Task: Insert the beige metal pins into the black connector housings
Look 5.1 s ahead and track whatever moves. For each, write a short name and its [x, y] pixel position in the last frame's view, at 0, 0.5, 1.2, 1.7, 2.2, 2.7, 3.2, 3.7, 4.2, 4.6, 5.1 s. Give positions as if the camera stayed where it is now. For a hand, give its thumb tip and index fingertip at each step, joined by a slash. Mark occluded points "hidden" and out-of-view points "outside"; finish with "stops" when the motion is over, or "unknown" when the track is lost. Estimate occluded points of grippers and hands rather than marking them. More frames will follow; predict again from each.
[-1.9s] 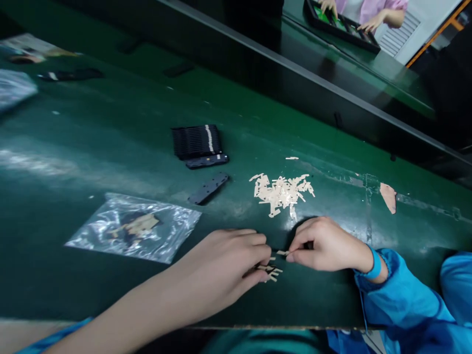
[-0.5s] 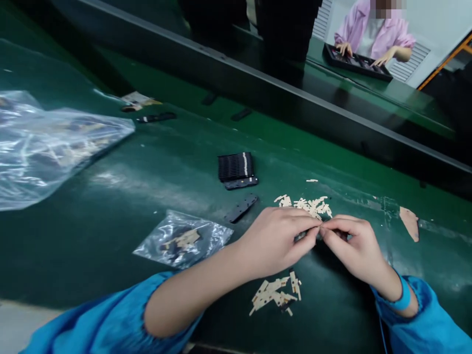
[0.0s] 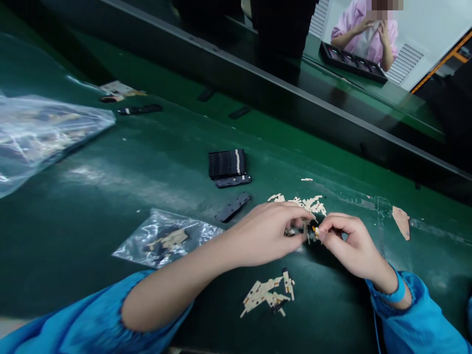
small beige-backed contact strip: [312, 231] [312, 231] [313, 236] hidden hidden hidden [314, 231] [311, 230] [325, 230] [320, 227] [319, 230]
left hand: [299, 232]/[304, 234] [306, 226]/[311, 238] [309, 233]/[310, 248] unknown
right hand: [322, 233]/[319, 245] [318, 230]/[315, 234] [315, 235]/[310, 243] [298, 252]/[306, 249] unknown

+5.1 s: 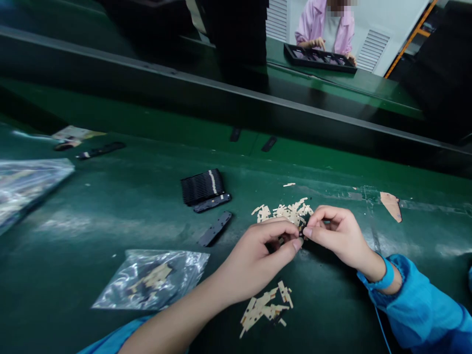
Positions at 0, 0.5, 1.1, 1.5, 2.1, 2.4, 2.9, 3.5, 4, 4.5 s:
small beige-backed contact strip: [302, 234] [306, 237] [293, 239] [297, 234] [303, 220] [302, 222] stops
flat black plastic housing: [215, 228] [215, 228] [215, 228] [225, 206] [293, 224] [294, 226] stops
left hand: [298, 239]/[295, 253] [305, 237]/[304, 238] [231, 224]/[212, 227] [232, 212]/[227, 218] [297, 237]/[296, 210] [295, 241]/[297, 213] stops
right hand: [297, 237]/[307, 232] [301, 236]/[306, 238] [293, 239]/[298, 243] [296, 232]/[299, 234] [304, 217]/[305, 221] [301, 222]/[303, 225] [301, 222]/[306, 227] stops

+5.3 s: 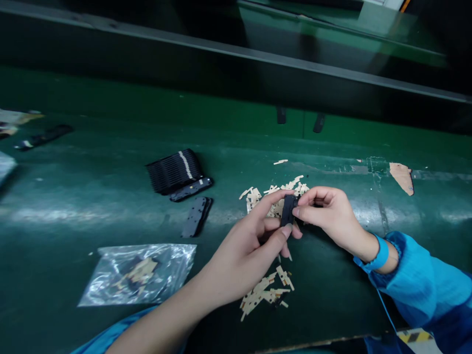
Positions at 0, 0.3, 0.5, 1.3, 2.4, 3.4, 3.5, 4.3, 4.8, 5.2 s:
flat black plastic housing: [288, 211] [287, 211] [288, 211] [286, 218] [282, 221] [281, 227] [281, 228] [283, 220] [292, 132] [292, 132]
left hand: [288, 228]/[292, 195] [288, 226]/[290, 192] [286, 228]/[290, 195] [288, 222]/[300, 193] [283, 224]/[299, 195] [285, 228]/[295, 233] [286, 228]/[296, 235] [283, 220]/[297, 216] [267, 202]/[272, 206] [277, 263]/[281, 269]
right hand: [290, 213]/[299, 209] [287, 219]/[299, 208] [288, 218]/[300, 208] [287, 222]/[298, 218] [290, 221]/[298, 217] [299, 209]/[310, 212] [299, 211]/[309, 213] [294, 216]/[307, 221] [293, 241]/[293, 233] [293, 267]/[295, 271]

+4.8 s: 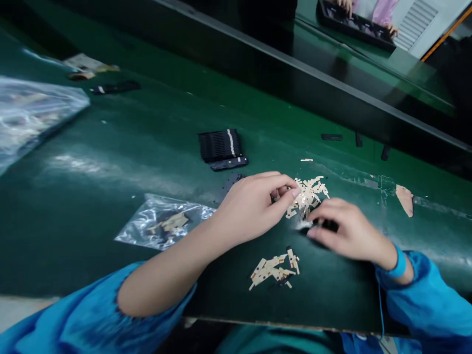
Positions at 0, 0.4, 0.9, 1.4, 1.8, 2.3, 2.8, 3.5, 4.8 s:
small beige-backed contact strip: hidden [301, 253] [318, 223] [315, 221] [313, 234] [310, 219] [312, 216] [306, 214] [307, 189]
left hand: [296, 190]/[295, 195] [291, 244]/[294, 251] [311, 265]/[270, 272] [315, 220]/[309, 238] [319, 222]/[317, 230] [311, 206]/[304, 215] [306, 216]/[309, 223] [299, 217]/[305, 217] [305, 192]/[302, 190]
right hand: [307, 229]/[307, 223] [302, 253]/[303, 257] [315, 221]/[320, 226] [314, 220]/[320, 224] [309, 238]/[316, 239] [311, 223]/[309, 226] [313, 216]/[309, 220] [312, 214]/[310, 223] unknown

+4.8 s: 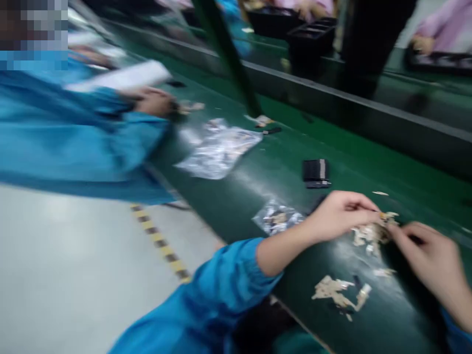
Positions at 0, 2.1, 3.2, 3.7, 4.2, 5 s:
small beige-backed contact strip: [386, 220] [396, 236] hidden hidden [411, 235] [384, 253]
flat black plastic housing: [316, 206] [316, 206] hidden hidden hidden [362, 232]
small clear bag of beige parts: [279, 217] hidden hidden hidden hidden [294, 222]

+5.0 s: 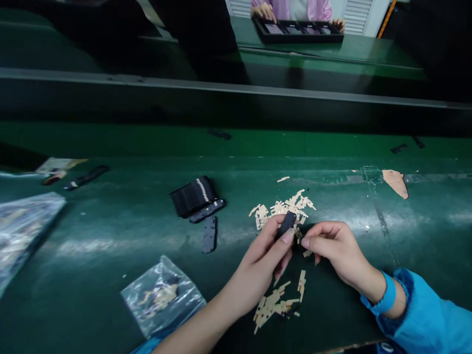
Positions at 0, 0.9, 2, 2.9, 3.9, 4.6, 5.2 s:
small beige-backed contact strip: [300, 240] [304, 231] stops
flat black plastic housing: [287, 226] [293, 228] [300, 236] stops
left hand: [294, 229]/[293, 228] [298, 237]/[296, 211] [301, 249]/[303, 220] stops
right hand: [297, 244]/[302, 246] [307, 232]/[308, 236] stops

